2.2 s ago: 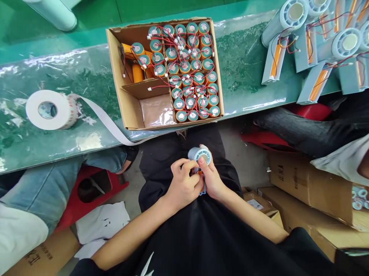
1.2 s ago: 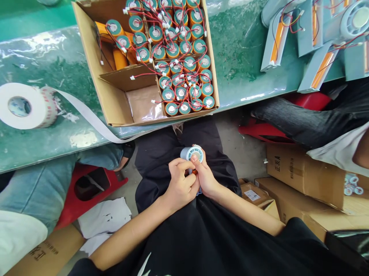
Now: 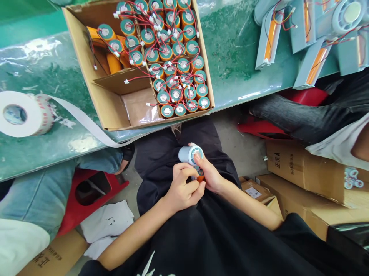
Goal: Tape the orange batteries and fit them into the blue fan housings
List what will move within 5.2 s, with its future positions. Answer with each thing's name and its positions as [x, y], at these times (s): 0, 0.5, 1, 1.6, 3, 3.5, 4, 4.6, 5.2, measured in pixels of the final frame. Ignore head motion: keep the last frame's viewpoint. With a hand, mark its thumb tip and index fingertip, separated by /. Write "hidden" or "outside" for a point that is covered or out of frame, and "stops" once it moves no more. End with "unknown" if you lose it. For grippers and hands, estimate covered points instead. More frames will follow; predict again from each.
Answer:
white tape roll: [21, 114] [21, 114] [21, 114] [21, 114] [21, 114] [21, 114] [6, 138] outside [12, 169]
blue fan housing with battery: [193, 161] [194, 163] [201, 166] [200, 167] outside hidden hidden hidden hidden
left hand: [201, 181]/[198, 189] [197, 185]/[192, 193] [201, 182]/[192, 186] [200, 175]/[190, 178] [193, 156]/[193, 140] unknown
right hand: [197, 153]/[190, 147] [206, 162]/[205, 157] [200, 159]/[196, 147] [199, 160]/[196, 150] outside outside [175, 133]/[155, 122] [27, 258]/[90, 214] [98, 137]/[114, 130]

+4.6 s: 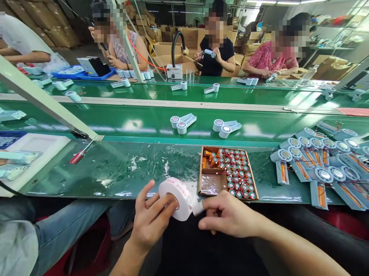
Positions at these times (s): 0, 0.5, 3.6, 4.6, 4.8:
white tape roll: [176, 199] [168, 189] hidden [160, 162] [160, 162]
light blue fan housing: [229, 130] [229, 130] [247, 133] [244, 140] [244, 140]
orange battery: hidden hidden [274, 153] [246, 139] [247, 140]
left hand: [167, 205]/[177, 205] [171, 202]/[171, 193] [241, 133]/[238, 130] [243, 132]/[241, 132] [244, 133]/[240, 132]
right hand: [199, 230]/[207, 228] [207, 188]/[211, 188] [281, 153]/[283, 147] [248, 141]/[247, 136] [248, 143]/[248, 139]

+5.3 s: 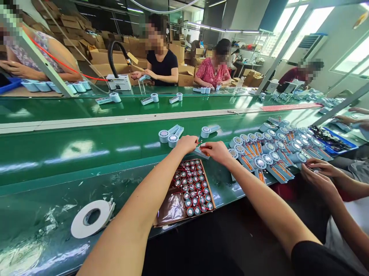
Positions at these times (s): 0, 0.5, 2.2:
light blue fan housing: [200, 152] [201, 153] [198, 131]
light blue fan housing: [209, 131] [209, 131] [218, 128]
orange battery: [205, 150] hidden [196, 136]
left hand: [200, 146]/[196, 145] [201, 146]/[197, 146] [151, 166]/[151, 158]
right hand: [203, 150]/[202, 151] [202, 152]/[203, 151] [207, 132]/[209, 128]

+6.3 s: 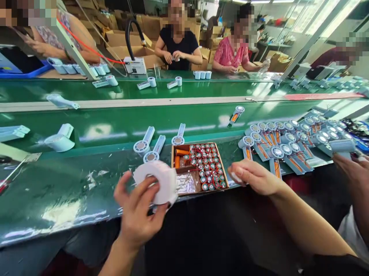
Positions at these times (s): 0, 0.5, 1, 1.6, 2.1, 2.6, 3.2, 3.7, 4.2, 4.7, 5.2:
white tape roll: [156, 182] [174, 186] [174, 186] [177, 187] [177, 187] [178, 187] [179, 188] [181, 191] [184, 194] [156, 195] [174, 199]
left hand: [158, 196]/[157, 187] [174, 198]/[180, 191] [178, 199]/[181, 189] [181, 200]/[184, 191] [181, 200]/[185, 190] [182, 200]/[185, 190] [183, 200]/[186, 190] [183, 204]/[186, 195] [177, 205]/[184, 195] [159, 207]/[158, 199] [163, 209]/[176, 203]
right hand: [236, 173]/[243, 185] [215, 203]/[215, 199] [227, 190]/[226, 200] [221, 197]/[218, 196] [228, 192]/[224, 189] [220, 196]/[223, 192] [216, 198]/[217, 182] [215, 201]/[220, 203] [198, 226]/[197, 224] [188, 163]/[188, 157] [206, 194]/[206, 170]

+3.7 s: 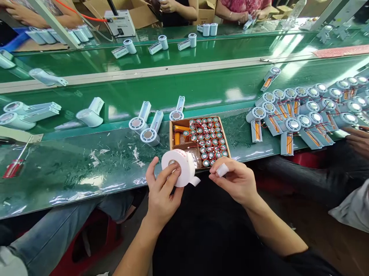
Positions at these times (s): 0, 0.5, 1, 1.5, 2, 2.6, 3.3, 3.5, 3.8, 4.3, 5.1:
white tape roll: [178, 167] [180, 170] [153, 171] [171, 174] [181, 177] hidden hidden hidden [93, 186] stops
light blue fan housing: [178, 110] [178, 110] [178, 110] [178, 110] [178, 110] [178, 110] [189, 105] [191, 106] [191, 108] [197, 105] [193, 102]
orange battery: hidden hidden hidden [194, 173] [208, 158] [279, 132] [271, 127] [224, 97] [201, 100] [200, 102] hidden
left hand: [178, 179]/[181, 172] [173, 181]/[178, 172] [155, 182]/[152, 176] [159, 185]/[171, 179] [178, 188]/[186, 177] unknown
right hand: [211, 178]/[216, 179] [193, 200]/[193, 198] [184, 139]/[184, 132] [199, 172]/[199, 146] [213, 153]/[217, 145] [277, 135]/[296, 124] [268, 132]/[284, 119] [220, 102]/[226, 90] [201, 105]/[198, 102] [199, 105]/[195, 101] [199, 109]/[201, 105]

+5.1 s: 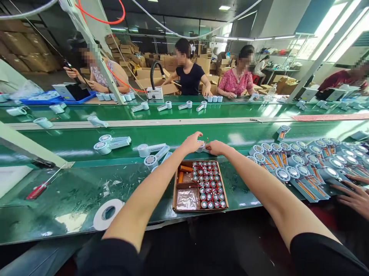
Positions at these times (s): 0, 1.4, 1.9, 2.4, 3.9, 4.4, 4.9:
white tape roll: [109, 214] [121, 199] [132, 199] [129, 198] [187, 216] [191, 219] [137, 203]
orange battery: [186, 169] [186, 169] [186, 169] [189, 175] [210, 206] [214, 201] [277, 182]
left hand: [202, 143]/[201, 138] [133, 208]/[129, 201] [139, 208]/[136, 201] [138, 207]/[135, 200] [174, 231]/[190, 223] [188, 234]/[200, 226] [136, 203]/[138, 192]

